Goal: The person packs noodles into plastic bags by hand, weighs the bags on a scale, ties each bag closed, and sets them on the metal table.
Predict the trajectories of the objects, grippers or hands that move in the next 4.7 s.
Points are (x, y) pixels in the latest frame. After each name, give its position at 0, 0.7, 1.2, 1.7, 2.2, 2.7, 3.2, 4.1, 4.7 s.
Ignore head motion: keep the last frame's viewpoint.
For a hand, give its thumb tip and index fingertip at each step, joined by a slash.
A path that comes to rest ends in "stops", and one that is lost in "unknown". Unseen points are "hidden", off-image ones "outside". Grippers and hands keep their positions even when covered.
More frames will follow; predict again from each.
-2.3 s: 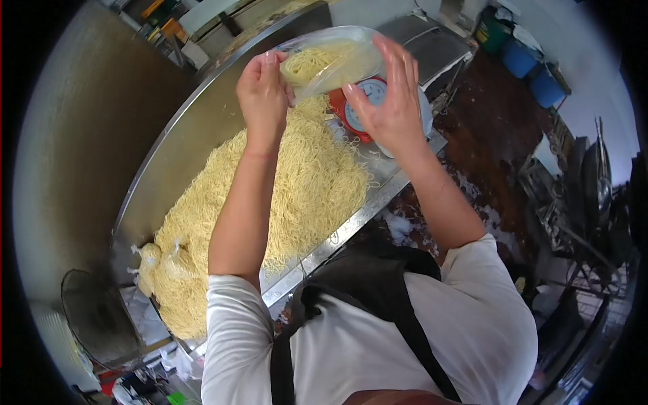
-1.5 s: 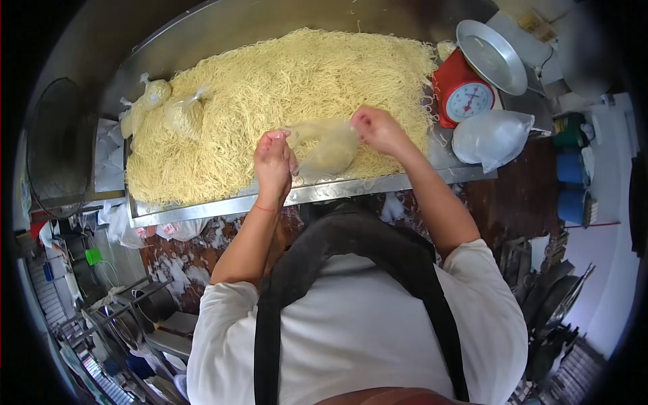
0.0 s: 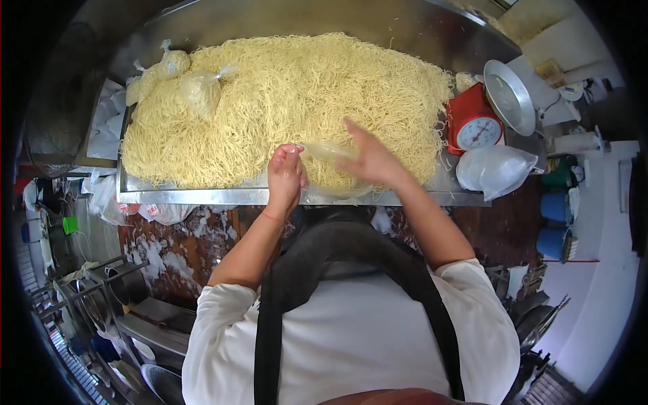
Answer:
clear plastic bag of noodles: (332, 170) (334, 173) (326, 153) (321, 168) (328, 127) (317, 170) (317, 170) (335, 164) (262, 110)
left hand: (294, 147)/(301, 150) (340, 143)/(339, 136) (311, 131)/(316, 127) (298, 150)/(306, 148) (328, 142)/(337, 146) (310, 159)/(312, 155) (307, 162)/(305, 156) (331, 159)/(329, 153) (259, 74)/(254, 75)
right hand: (340, 153)/(347, 118) (321, 168)/(323, 149) (324, 168)/(328, 142) (308, 159)/(308, 159) (347, 163)/(342, 162) (312, 142)/(313, 140) (309, 158)/(306, 153) (332, 164)/(331, 158) (426, 114)/(435, 102)

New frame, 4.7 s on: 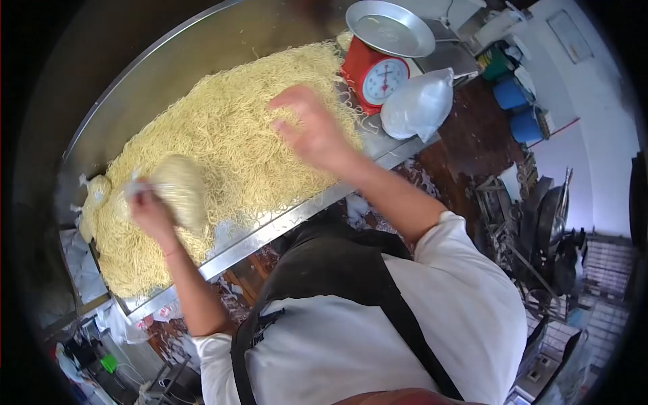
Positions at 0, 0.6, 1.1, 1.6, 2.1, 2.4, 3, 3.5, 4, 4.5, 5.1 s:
clear plastic bag of noodles: (176, 192) (112, 165) stops
clear plastic bag of noodles: hidden (439, 93) (217, 178) (218, 176) (200, 154) (182, 74) (212, 133) (215, 149) (226, 160) (240, 168) (173, 161)
handful of yellow noodles: hidden hidden hidden hidden (289, 63) (274, 12) (218, 133) (222, 145) (227, 157) (246, 164) (212, 134)
left hand: (141, 182)/(142, 181) (197, 183)/(198, 173) (170, 166)/(211, 163) (189, 191)/(192, 186) (151, 182)/(155, 175) (143, 86)/(142, 87) (239, 156)/(236, 158) (249, 157)/(246, 160) (270, 155)/(267, 156) (248, 152)/(246, 144) (174, 128)/(170, 112)
right hand: (278, 123)/(277, 106) (471, 70)/(469, 71) (245, 207)/(239, 194) (288, 121)/(288, 98) (296, 51)/(290, 27) outside (241, 144)/(233, 130) (225, 149)/(222, 132) (230, 145)/(225, 139) (279, 157)/(268, 133) (321, 108)/(318, 90)

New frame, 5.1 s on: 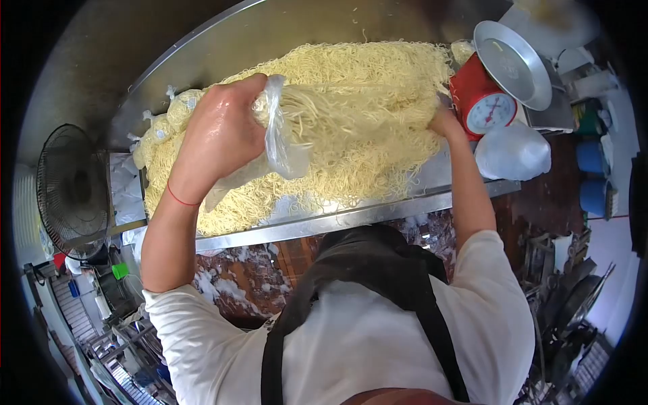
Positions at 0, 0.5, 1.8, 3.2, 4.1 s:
clear plastic bag of noodles: (258, 157) (295, 161) (327, 146) (330, 148) (342, 144)
handful of yellow noodles: (304, 119) (326, 132) (330, 156) (333, 155) (337, 162)
left hand: (267, 119)/(265, 98) (313, 141)/(319, 105) (306, 129)/(311, 136) (320, 146)/(316, 144) (299, 100)/(317, 108)
right hand: (422, 120)/(423, 100) (445, 121)/(441, 111) (324, 146)/(318, 131) (358, 121)/(358, 128) (399, 93)/(393, 86)

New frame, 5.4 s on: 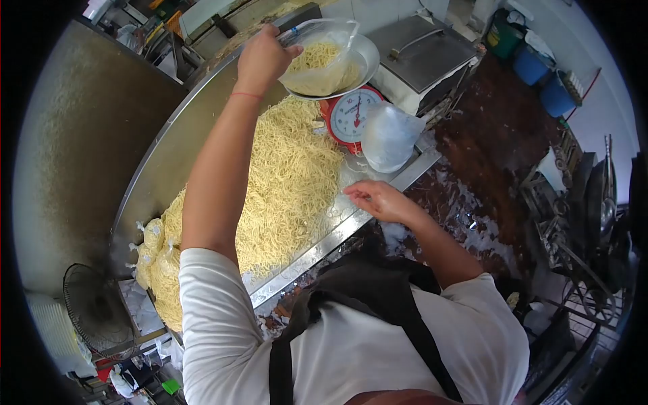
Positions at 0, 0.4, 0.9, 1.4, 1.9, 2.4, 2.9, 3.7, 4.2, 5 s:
clear plastic bag of noodles: (320, 63) (301, 81) (267, 216) (273, 226) (272, 228) (234, 196) (270, 228) (283, 230) (277, 227) (163, 239)
handful of yellow noodles: (320, 65) (285, 91) (248, 237) hidden hidden hidden hidden hidden hidden hidden
left hand: (299, 44)/(277, 35) (224, 67)/(239, 69) (208, 216)/(214, 216) (238, 246)/(224, 231) (234, 230)/(234, 224) (198, 231)/(211, 229) (239, 235)/(240, 237) (245, 233)/(240, 225) (251, 236)/(249, 232) (148, 252)/(136, 243)
right hand: (354, 201)/(348, 192) (303, 159)/(287, 127) (263, 209)/(258, 203) (245, 240)/(241, 228) (252, 244)/(250, 231) (204, 244)/(194, 238) (239, 221)/(240, 217) (258, 233)/(250, 230) (249, 230)/(248, 228) (408, 120)/(409, 100)

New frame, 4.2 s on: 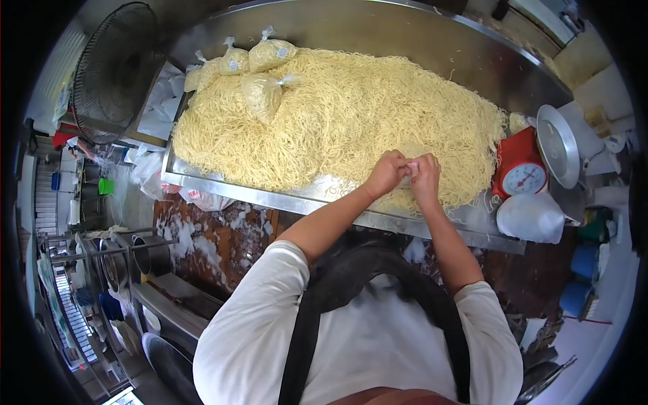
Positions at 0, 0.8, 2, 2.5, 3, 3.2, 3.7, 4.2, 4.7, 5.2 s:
clear plastic bag of noodles: (407, 177) (301, 69) (310, 65) stops
clear plastic bag of noodles: hidden (545, 222) (416, 199) (401, 158) (401, 100) (401, 52) (453, 110) (405, 117) (405, 108) (403, 118)
handful of yellow noodles: hidden hidden hidden (435, 110) (532, 96) (545, 99) (455, 118) (404, 121) (405, 108) (403, 118)
left hand: (407, 169)/(409, 164) (360, 74)/(346, 46) (391, 190)/(398, 177) (359, 134)/(361, 131) (370, 68)/(358, 69) (372, 19)/(360, 17) (452, 159)/(453, 160) (384, 120)/(384, 123) (397, 134)/(395, 134) (445, 121)/(445, 126)
right hand: (413, 163)/(415, 162) (560, 234)/(570, 226) (428, 162)/(429, 160) (436, 119)/(447, 102) (572, 98)/(567, 88) unknown

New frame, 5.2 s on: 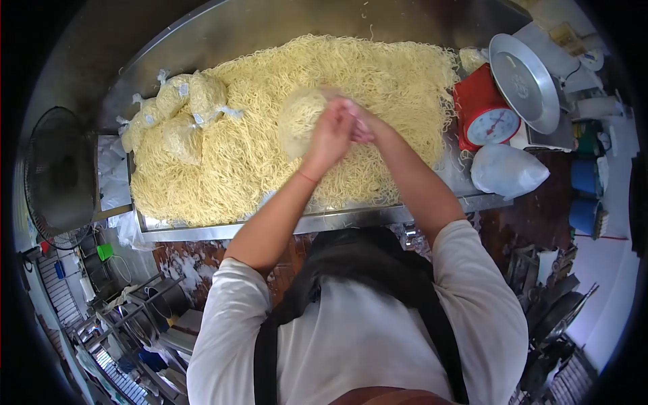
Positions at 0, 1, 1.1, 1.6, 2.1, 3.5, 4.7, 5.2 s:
clear plastic bag of noodles: (307, 122) (300, 132) (307, 150) (284, 168) (248, 180) (306, 155) (287, 163) (313, 164)
handful of yellow noodles: (307, 122) (300, 132) (307, 150) (300, 130) (254, 145) (307, 166) (290, 169) (314, 160)
left hand: (355, 109)/(358, 114) (326, 130)/(324, 122) (322, 135)/(318, 127) (293, 137)/(291, 113) (244, 164)/(219, 108) (294, 136)/(292, 140) (255, 128)/(262, 133) (321, 160)/(316, 146)
right hand: (329, 109)/(320, 105) (369, 136)/(362, 108) (377, 138)/(371, 104) (391, 88)/(389, 77) (330, 113)/(319, 108) (296, 139)/(291, 131) (309, 164)/(291, 144) (327, 158)/(321, 148)

